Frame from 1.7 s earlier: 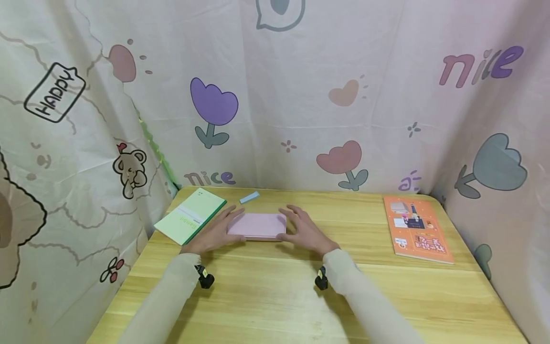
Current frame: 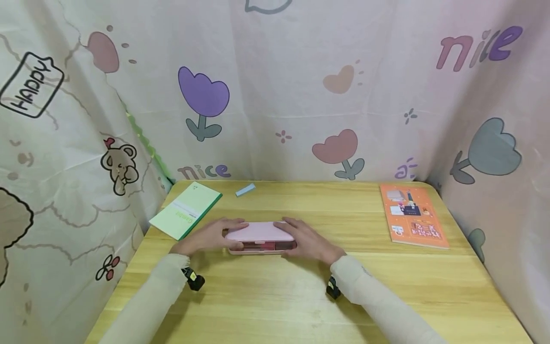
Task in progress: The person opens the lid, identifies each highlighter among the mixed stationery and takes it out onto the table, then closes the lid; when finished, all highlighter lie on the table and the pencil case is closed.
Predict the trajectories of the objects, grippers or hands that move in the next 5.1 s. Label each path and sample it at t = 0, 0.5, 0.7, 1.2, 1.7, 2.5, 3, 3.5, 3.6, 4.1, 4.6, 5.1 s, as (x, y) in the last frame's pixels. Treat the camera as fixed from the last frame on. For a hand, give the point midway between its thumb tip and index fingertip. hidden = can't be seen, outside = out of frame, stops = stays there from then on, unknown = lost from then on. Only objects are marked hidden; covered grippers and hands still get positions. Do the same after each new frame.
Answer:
pink pencil case: (260, 237) (262, 233) (261, 231) (263, 227) stops
white and green highlighter: hidden hidden hidden hidden hidden (259, 232) (262, 227) (324, 209) (323, 213) (321, 216) stops
left hand: (239, 236) (232, 215) (222, 219) (239, 234) stops
right hand: (272, 241) (285, 230) (283, 227) (278, 226) (266, 237) (259, 235) (271, 228) (334, 212) (333, 215) (330, 219) (308, 220) (263, 238)

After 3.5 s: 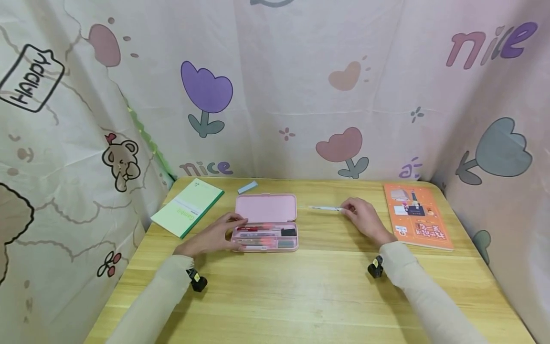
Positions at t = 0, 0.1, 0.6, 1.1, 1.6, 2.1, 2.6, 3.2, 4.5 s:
purple highlighter: hidden hidden hidden hidden (261, 233) (261, 230) (314, 221) (322, 227) (324, 226)
right hand: (337, 212) (336, 214) (333, 219) (311, 219) (265, 237) (266, 233) (320, 225) (328, 230) (267, 234)

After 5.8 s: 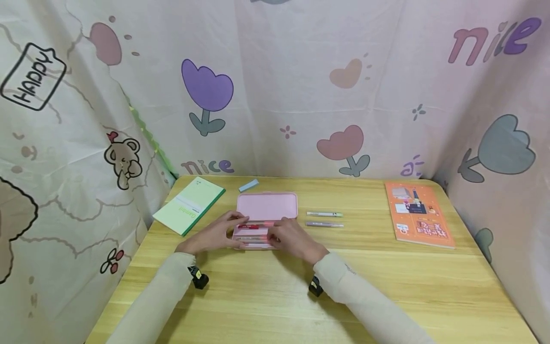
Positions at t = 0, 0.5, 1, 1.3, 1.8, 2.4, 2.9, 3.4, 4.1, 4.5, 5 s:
peach highlighter: hidden hidden hidden hidden (262, 239) (261, 235) (311, 228) (325, 237) stops
right hand: (264, 244) (264, 244) (265, 243) (265, 242) (264, 243) (268, 242) (316, 234) (333, 241) (336, 241) (336, 241) (334, 236)

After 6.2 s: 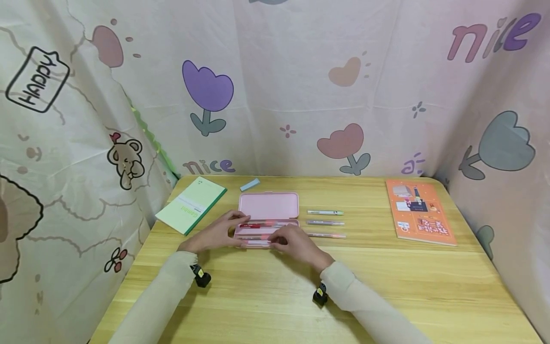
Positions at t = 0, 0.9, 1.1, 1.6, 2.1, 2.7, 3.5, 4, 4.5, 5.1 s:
white and pink highlighter: (260, 243) (260, 243) (260, 243) (261, 243) (263, 238) (305, 230) (326, 249) stops
right hand: (263, 246) (262, 248) (262, 247) (263, 245) (268, 242) (315, 234) (335, 253) (336, 254) (335, 255) (327, 239)

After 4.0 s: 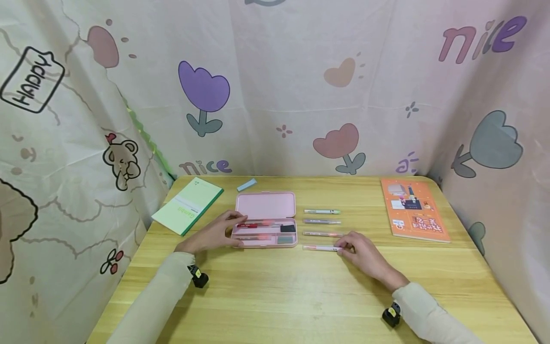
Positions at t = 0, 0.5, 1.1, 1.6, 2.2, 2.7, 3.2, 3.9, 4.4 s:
orange highlighter: (260, 237) (260, 237) (260, 237) (260, 237) (259, 237) (259, 238) (265, 237) (314, 233) (324, 257)
right hand: (332, 252) (332, 253) (324, 238) (275, 232) (259, 240) (260, 240) (270, 237) (324, 237) (336, 261)

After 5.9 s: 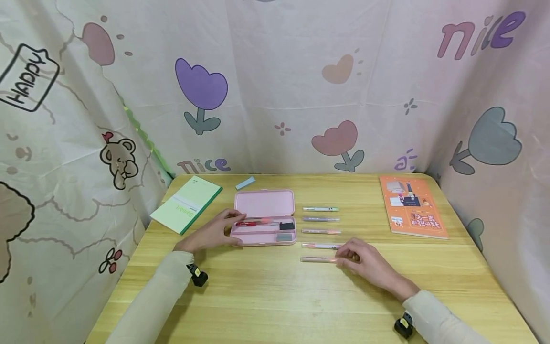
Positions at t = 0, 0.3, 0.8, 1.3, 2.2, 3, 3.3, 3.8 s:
right hand: (332, 261) (330, 244) (301, 218) (272, 215) (263, 223) (261, 224) stops

